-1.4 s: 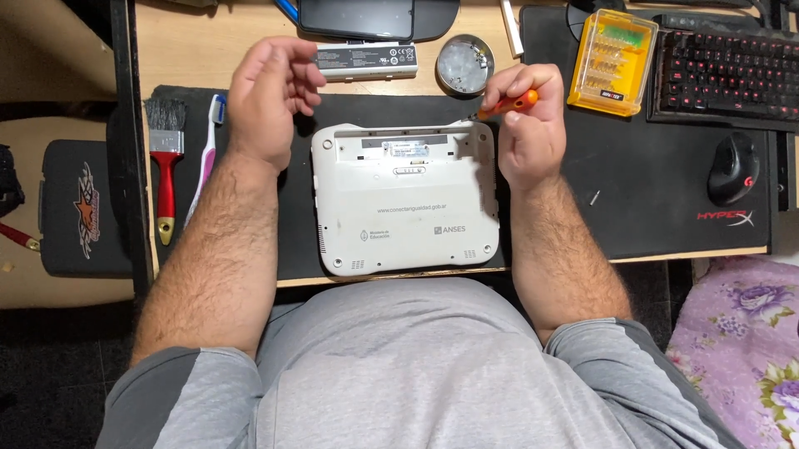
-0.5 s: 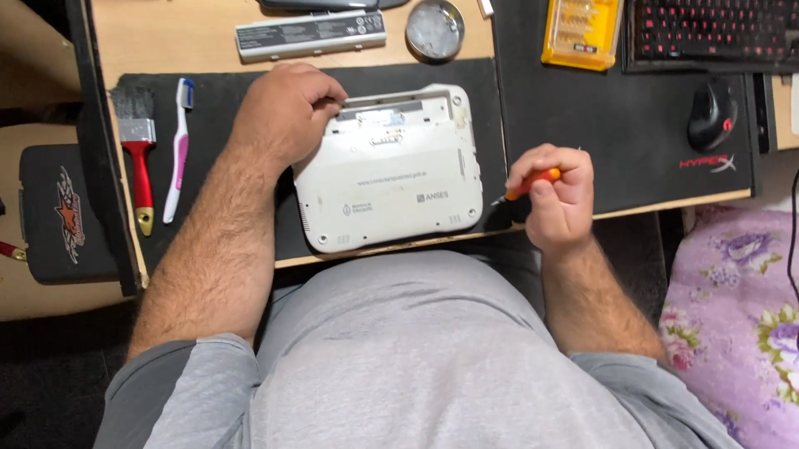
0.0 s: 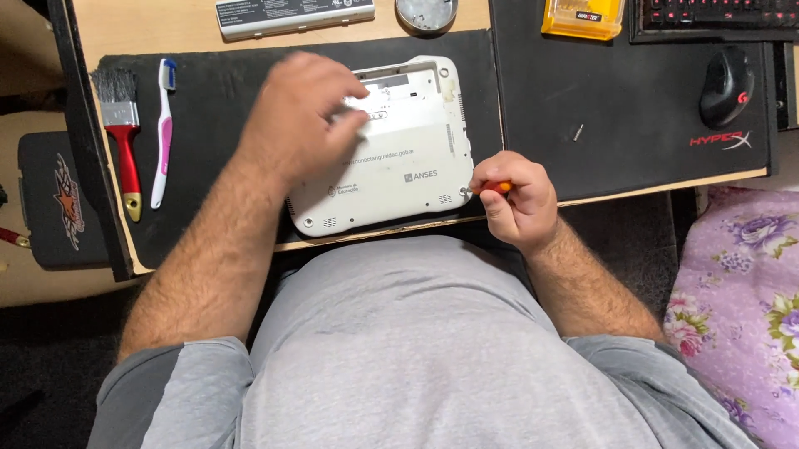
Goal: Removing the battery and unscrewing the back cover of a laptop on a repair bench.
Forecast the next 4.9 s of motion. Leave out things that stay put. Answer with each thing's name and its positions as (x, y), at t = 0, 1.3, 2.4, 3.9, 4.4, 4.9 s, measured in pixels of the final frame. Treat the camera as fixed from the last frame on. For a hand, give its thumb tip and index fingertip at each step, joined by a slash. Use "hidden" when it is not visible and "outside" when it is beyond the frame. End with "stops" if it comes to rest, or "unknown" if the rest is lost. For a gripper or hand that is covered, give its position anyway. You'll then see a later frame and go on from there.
left hand: (367, 114)/(366, 96) (486, 195)/(479, 194) (487, 196)/(478, 187) (482, 200)/(474, 199) (486, 204)/(474, 196) (481, 194)/(472, 191)
right hand: (486, 193)/(491, 177) (480, 187)/(493, 180) (471, 200)/(472, 182) (495, 198)/(476, 196) (483, 201)/(475, 186) (480, 200)/(479, 191)

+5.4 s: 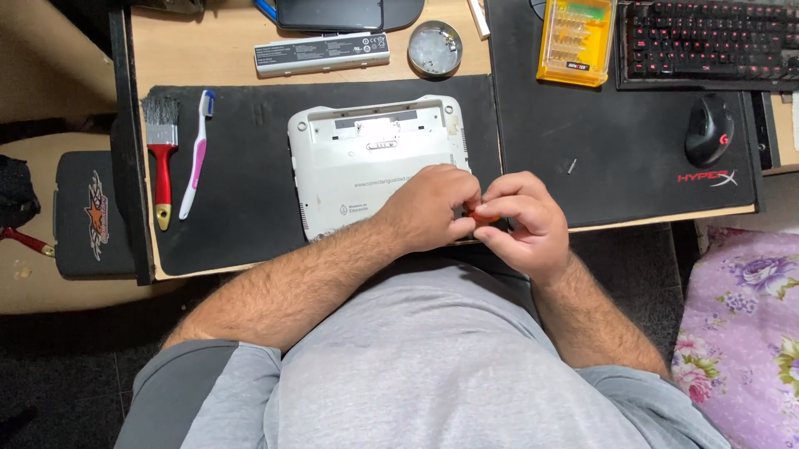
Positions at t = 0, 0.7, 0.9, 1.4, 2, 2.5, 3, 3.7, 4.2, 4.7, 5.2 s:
orange precision screwdriver: (482, 216) (484, 216) (483, 213) (500, 205) (490, 206) (503, 206) (528, 210) (478, 202) (450, 62) (508, 125) (454, 217)
tiny laptop screw: hidden hidden hidden (466, 215) (464, 213) (469, 208) (469, 209) (462, 198) (438, 66) hidden hidden
left hand: (477, 218)/(469, 212) (481, 223)/(475, 212) (479, 217)/(473, 214) (449, 202)/(470, 183) (456, 215)/(466, 202) (461, 222)/(466, 203) (472, 208)/(467, 207) (465, 198)/(461, 199) (437, 178)/(434, 181) (424, 164)/(437, 162) (411, 176)/(422, 172)
right hand: (475, 226)/(479, 209) (483, 220)/(482, 204) (483, 218)/(478, 197) (494, 212)/(497, 185) (479, 213)/(480, 191) (497, 210)/(501, 186) (502, 212)/(508, 204) (456, 199)/(456, 197) (442, 66)/(444, 61) (513, 123)/(514, 109) (441, 223)/(447, 205)

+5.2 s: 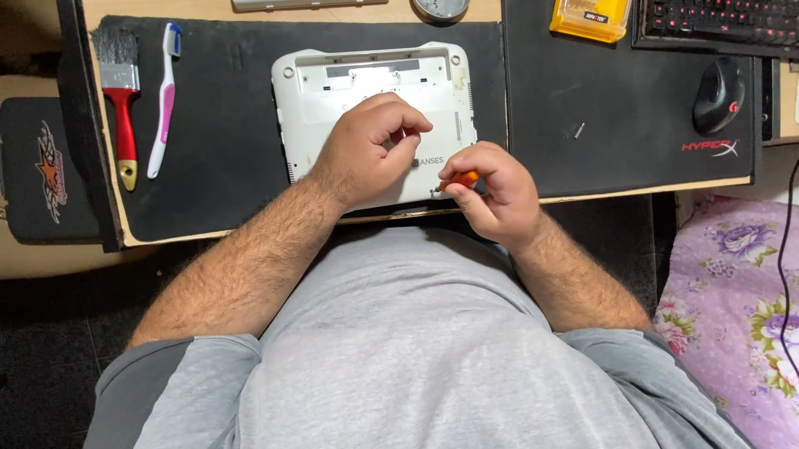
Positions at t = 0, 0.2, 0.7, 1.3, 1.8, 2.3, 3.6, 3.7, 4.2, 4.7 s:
orange precision screwdriver: (459, 181) (456, 185) (453, 201) stops
left hand: (413, 134)/(426, 129) (417, 138)/(428, 134) (438, 207)/(444, 193) (455, 198)/(438, 192) (452, 200)/(435, 194) (450, 202)/(442, 201) (452, 199)/(436, 191) (458, 207)/(441, 195) (453, 197)/(432, 192) (449, 199)/(433, 194)
right hand: (445, 188)/(453, 168) (438, 189)/(445, 172) (451, 207)/(434, 193) (460, 198)/(438, 199) (451, 198)/(438, 190) (449, 206)/(444, 195) (444, 211)/(435, 201) (446, 208)/(432, 198) (447, 208)/(440, 201) (446, 216)/(442, 200)

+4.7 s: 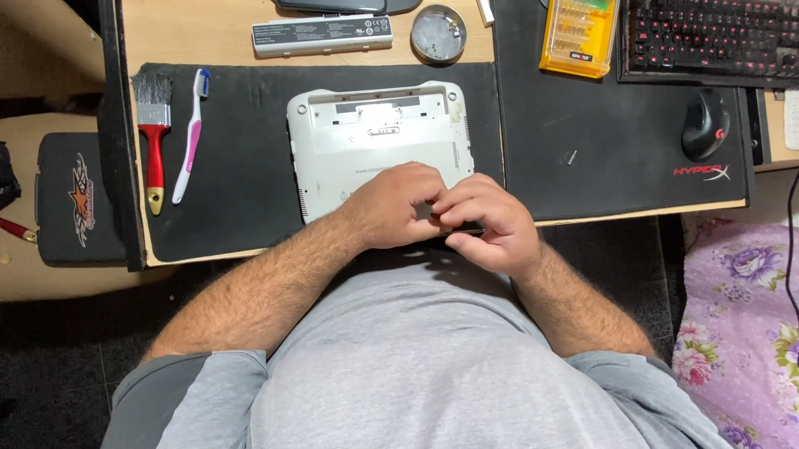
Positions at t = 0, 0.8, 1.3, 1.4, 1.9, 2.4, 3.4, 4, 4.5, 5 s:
orange precision screwdriver: (444, 222) (443, 217) (447, 224) (447, 224) (447, 221) (468, 207) (496, 192) (527, 196) (474, 202) (370, 225)
tiny laptop screw: hidden hidden hidden hidden hidden (433, 214) (450, 191) hidden hidden hidden
left hand: (448, 220)/(432, 216) (450, 222)/(437, 218) (450, 220)/(431, 221) (449, 220)/(428, 218) (434, 213)/(433, 206) (417, 179)/(430, 180) (436, 172)/(434, 173) (426, 44)/(416, 48) (364, 162)/(378, 163) (329, 213)/(350, 204)
right hand: (444, 236)/(440, 220) (443, 238)/(440, 223) (454, 220)/(434, 213) (447, 232)/(433, 219) (438, 226)/(431, 205) (467, 214)/(457, 194) (498, 201)/(501, 182) (529, 204)/(537, 187) (470, 213)/(473, 193) (365, 227)/(349, 214)

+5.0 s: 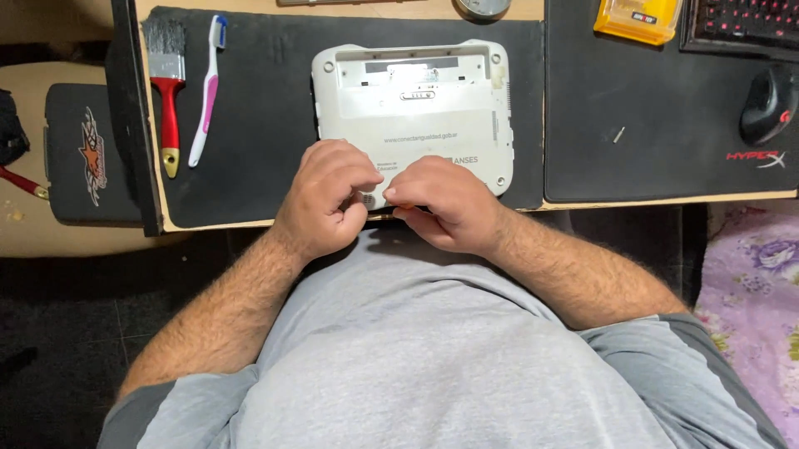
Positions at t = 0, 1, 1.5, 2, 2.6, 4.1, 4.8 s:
orange precision screwdriver: (402, 207) (384, 219) (385, 215) (386, 214) (393, 214) stops
left hand: (354, 191)/(378, 183) (401, 210)/(386, 211) (406, 209)/(383, 202) (399, 206)/(382, 216) (402, 212)/(383, 221) (406, 210)/(393, 206) (410, 216)/(381, 201)
right hand: (395, 209)/(380, 195) (383, 226)/(366, 223) (392, 231)/(372, 222) (403, 212)/(368, 219) (403, 215)/(376, 217) (400, 207)/(371, 202) (384, 221)/(376, 200)

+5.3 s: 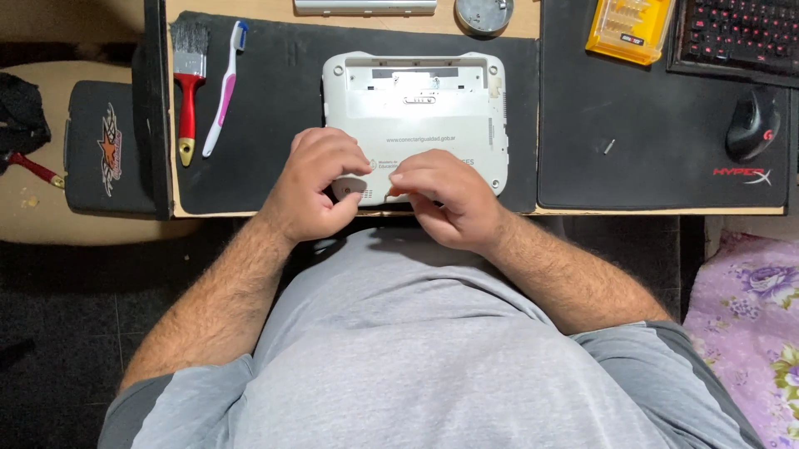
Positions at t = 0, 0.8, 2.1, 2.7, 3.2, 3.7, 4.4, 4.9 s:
orange precision screwdriver: (402, 192) (431, 178) (514, 164) (348, 187) (345, 187) (340, 193) (331, 194) (337, 199)
tiny laptop screw: (385, 197) (401, 184) hidden hidden hidden hidden hidden hidden
left hand: (364, 193)/(367, 174) (402, 186)/(396, 190) (360, 92)/(362, 88) (342, 202)/(337, 188) (342, 199)/(335, 191) (349, 197)/(349, 196) (360, 189)/(338, 192) (360, 195)/(349, 205)
right hand: (411, 190)/(386, 180) (447, 182)/(443, 166) (522, 174)/(535, 149) (346, 192)/(330, 177) (340, 194)/(331, 179) (327, 206)/(340, 187) (335, 197)/(314, 183) (334, 201)/(323, 198)

